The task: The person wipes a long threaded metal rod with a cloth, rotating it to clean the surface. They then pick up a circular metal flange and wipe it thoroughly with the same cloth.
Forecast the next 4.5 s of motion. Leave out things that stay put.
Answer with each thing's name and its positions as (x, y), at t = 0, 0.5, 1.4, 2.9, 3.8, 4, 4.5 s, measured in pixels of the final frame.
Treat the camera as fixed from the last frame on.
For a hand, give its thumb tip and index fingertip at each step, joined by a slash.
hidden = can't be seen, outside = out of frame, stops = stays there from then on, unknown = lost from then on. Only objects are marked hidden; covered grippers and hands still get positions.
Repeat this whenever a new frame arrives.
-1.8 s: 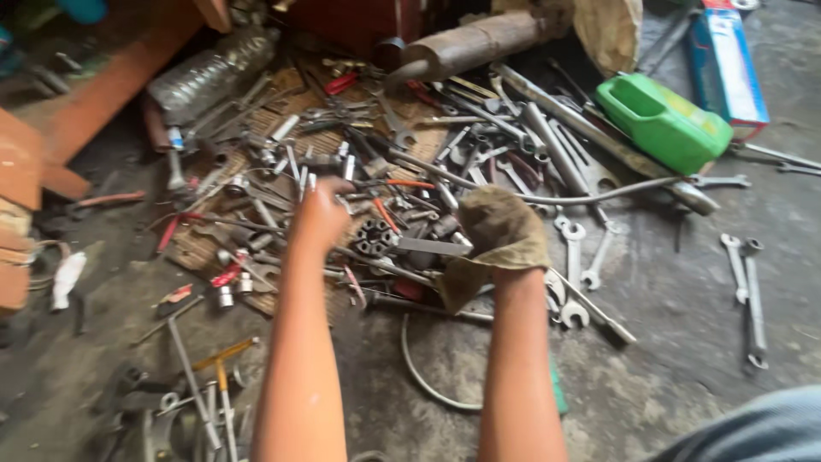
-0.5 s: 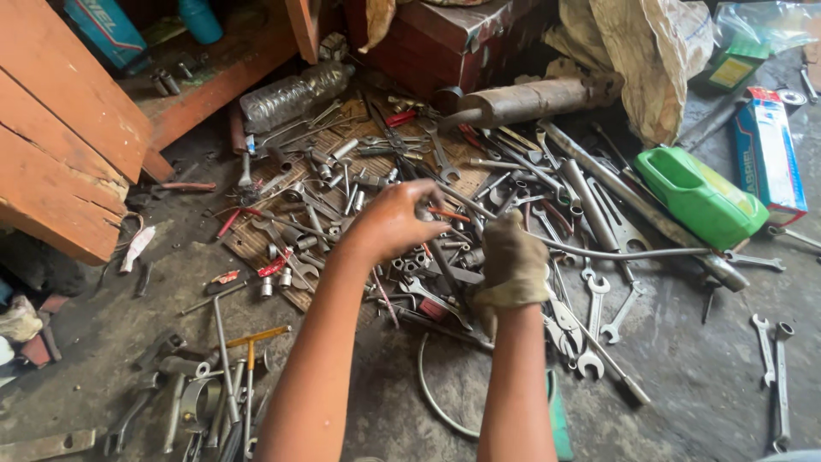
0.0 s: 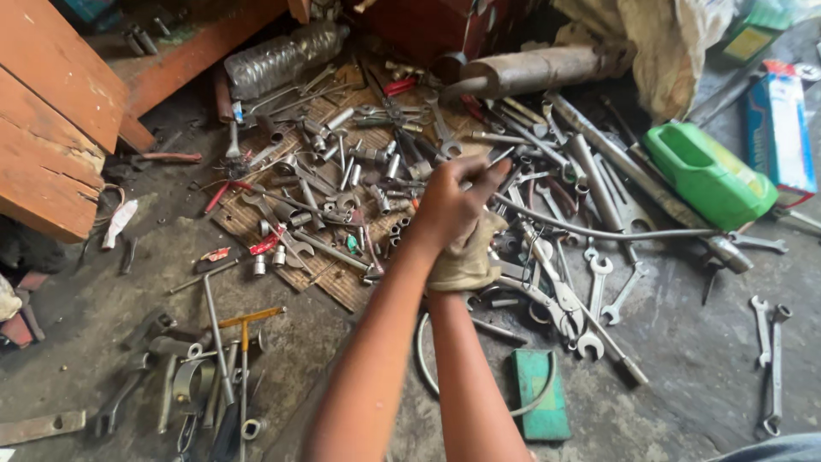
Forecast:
long metal rod with flanged head: (472, 212) (460, 218) (369, 216) (379, 227) (422, 204) stops
olive-brown cloth rag: (467, 257) (450, 289) (478, 270) (487, 254) (504, 259) stops
left hand: (505, 170)/(488, 191) (468, 154)/(475, 194) (204, 188)/(228, 195) (227, 231)/(266, 217) (314, 165)/(320, 144) (312, 165)/(315, 148) (312, 165)/(308, 142)
right hand: (437, 225)/(444, 204) (410, 270)/(410, 273) (439, 250)/(467, 251) (484, 216)/(488, 215) (515, 215)/(516, 219) stops

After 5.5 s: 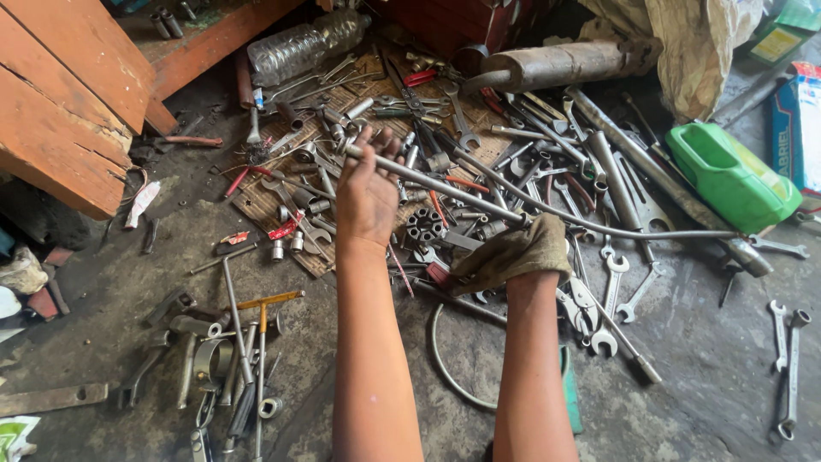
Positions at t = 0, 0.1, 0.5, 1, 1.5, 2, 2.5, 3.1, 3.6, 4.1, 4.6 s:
long metal rod with flanged head: (455, 193) (456, 193) (448, 189) (442, 189) (445, 188) (449, 186) (447, 194) (443, 197) (445, 192) (445, 189) (437, 191)
left hand: (369, 143)/(377, 131) (371, 143)/(378, 131) (371, 139)/(369, 132) (370, 141)/(369, 134) (378, 151)/(384, 139) (392, 150)/(394, 136) (387, 156)/(384, 145) (389, 164)/(389, 150) (399, 157)/(399, 140) (395, 155)/(398, 149) (398, 162)/(394, 158)
right hand: (532, 209)/(534, 217) (531, 210)/(534, 217) (528, 211)/(531, 219) (529, 212)/(531, 221) (529, 213)/(531, 223) (530, 214)/(533, 225) (530, 218)/(533, 229) (531, 218)/(534, 231) (530, 220)/(532, 232) (530, 216)/(529, 228) (522, 220)/(521, 232)

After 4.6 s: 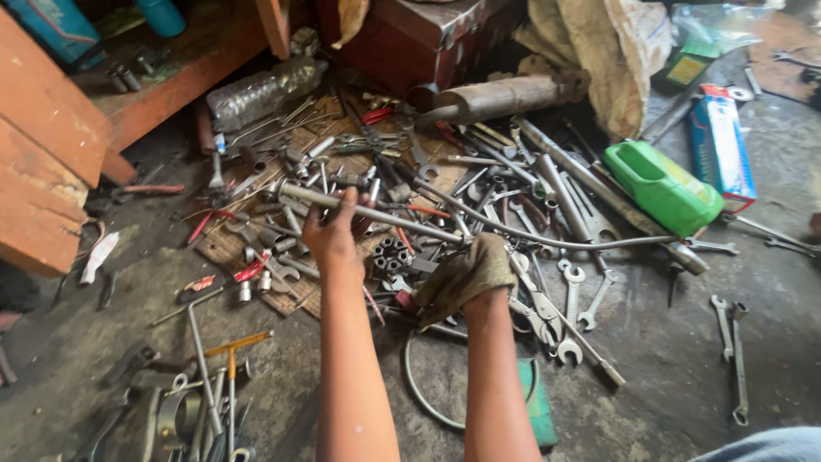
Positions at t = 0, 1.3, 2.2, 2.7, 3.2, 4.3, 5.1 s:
long metal rod with flanged head: (389, 219) (385, 227) (387, 212) (388, 214) (372, 241) (387, 225) (349, 231)
olive-brown cloth rag: (470, 273) (463, 283) (467, 265) (468, 267) (452, 283) (460, 277) (440, 266)
left hand: (348, 195)/(344, 191) (352, 205)/(338, 200) (352, 194)/(350, 178) (356, 202)/(344, 184) (343, 222)/(327, 213) (357, 207)/(350, 187) (283, 215)/(294, 208)
right hand: (473, 240)/(472, 252) (453, 259)/(451, 265) (470, 230)/(467, 238) (468, 232)/(467, 239) (443, 248)/(441, 255) (451, 250)/(458, 257) (432, 214)/(426, 214)

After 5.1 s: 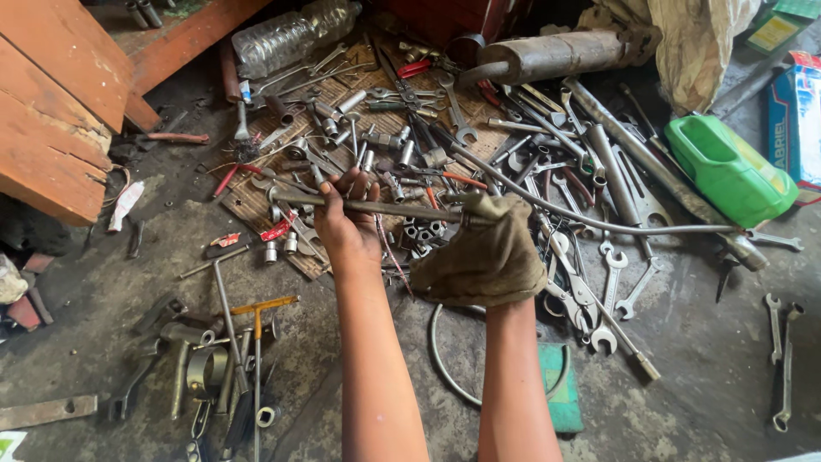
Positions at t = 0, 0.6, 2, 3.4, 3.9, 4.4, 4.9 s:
long metal rod with flanged head: (391, 209) (397, 207) (379, 191) (371, 174) (370, 169) (381, 175) (357, 184)
olive-brown cloth rag: (490, 257) (504, 252) (507, 235) (459, 275) (467, 279) (479, 261) (495, 261)
left hand: (321, 185)/(333, 179) (321, 179)/(332, 170) (338, 172)/(321, 166) (365, 148)/(350, 124) (358, 149)/(351, 122) (381, 155)/(362, 122) (354, 172)/(323, 150)
right hand: (488, 198)/(479, 197) (507, 192)/(500, 188) (457, 207)/(468, 203) (424, 252)/(439, 246) (432, 273)/(420, 243) (450, 222)/(448, 226) (487, 189)/(456, 191)

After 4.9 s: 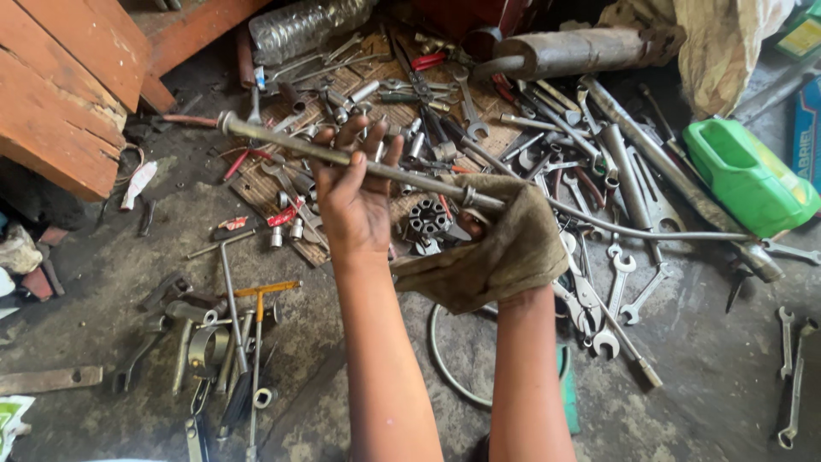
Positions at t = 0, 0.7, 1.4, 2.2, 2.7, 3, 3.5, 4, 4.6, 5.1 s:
long metal rod with flanged head: (366, 166) (366, 170) (370, 166) (396, 144) (396, 152) (366, 179) (394, 175) (396, 176) (409, 169) (421, 164)
olive-brown cloth rag: (500, 250) (507, 252) (485, 213) (482, 231) (475, 241) (466, 288) (486, 239) (462, 253) (472, 248) (510, 228)
left hand: (363, 153)/(333, 129) (342, 153)/(322, 151) (355, 160)/(355, 159) (398, 133)/(400, 130) (399, 130)/(399, 128) (333, 139)/(348, 131) (377, 124)/(391, 155) (396, 141)/(404, 170) (415, 131)/(428, 134) (428, 125)/(417, 142)
right hand: (497, 177)/(465, 177) (527, 176)/(484, 179) (436, 222)/(455, 208) (431, 267)/(466, 236) (425, 243)/(435, 228) (445, 253)/(442, 259) (449, 222)/(462, 222) (433, 237)/(447, 227) (439, 245)/(452, 236) (474, 198)/(489, 189)

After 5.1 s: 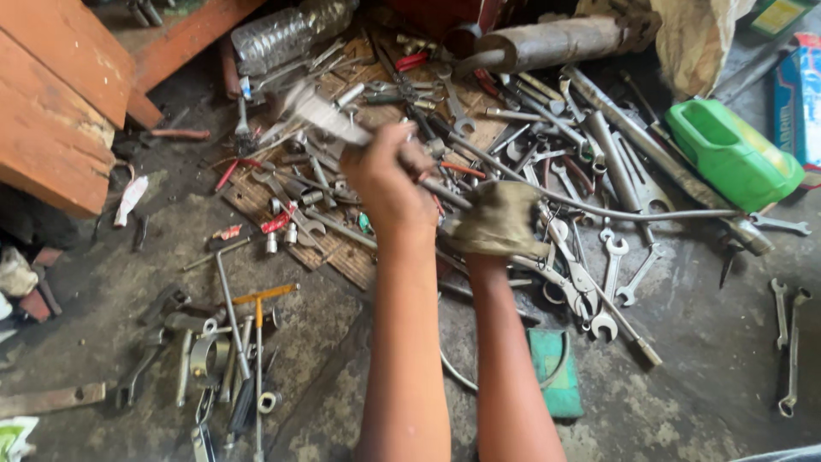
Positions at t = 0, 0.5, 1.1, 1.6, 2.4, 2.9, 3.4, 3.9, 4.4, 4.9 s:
long metal rod with flanged head: (404, 164) (397, 171) (386, 189) (368, 185) (413, 181) (425, 185) (392, 193) (384, 178) (427, 175) (462, 203)
olive-brown cloth rag: (498, 222) (473, 241) (445, 260) (448, 258) (454, 256) (479, 249) (503, 256) (449, 249) (458, 261) (476, 239)
left hand: (405, 124)/(395, 142) (370, 133)/(375, 152) (377, 145)/(384, 158) (349, 141)/(354, 168) (416, 137)/(416, 155) (433, 152)/(429, 164) (370, 146)/(376, 185) (368, 138)/(373, 175) (434, 176)/(439, 158) (467, 200)/(472, 195)
right hand: (460, 195)/(474, 185) (436, 242)/(454, 221) (408, 247)/(403, 237) (413, 241)/(412, 250) (425, 223)/(417, 235) (462, 216)/(449, 219) (521, 235)/(530, 235) (463, 215)/(449, 218) (452, 243)/(443, 237) (478, 207)/(461, 204)

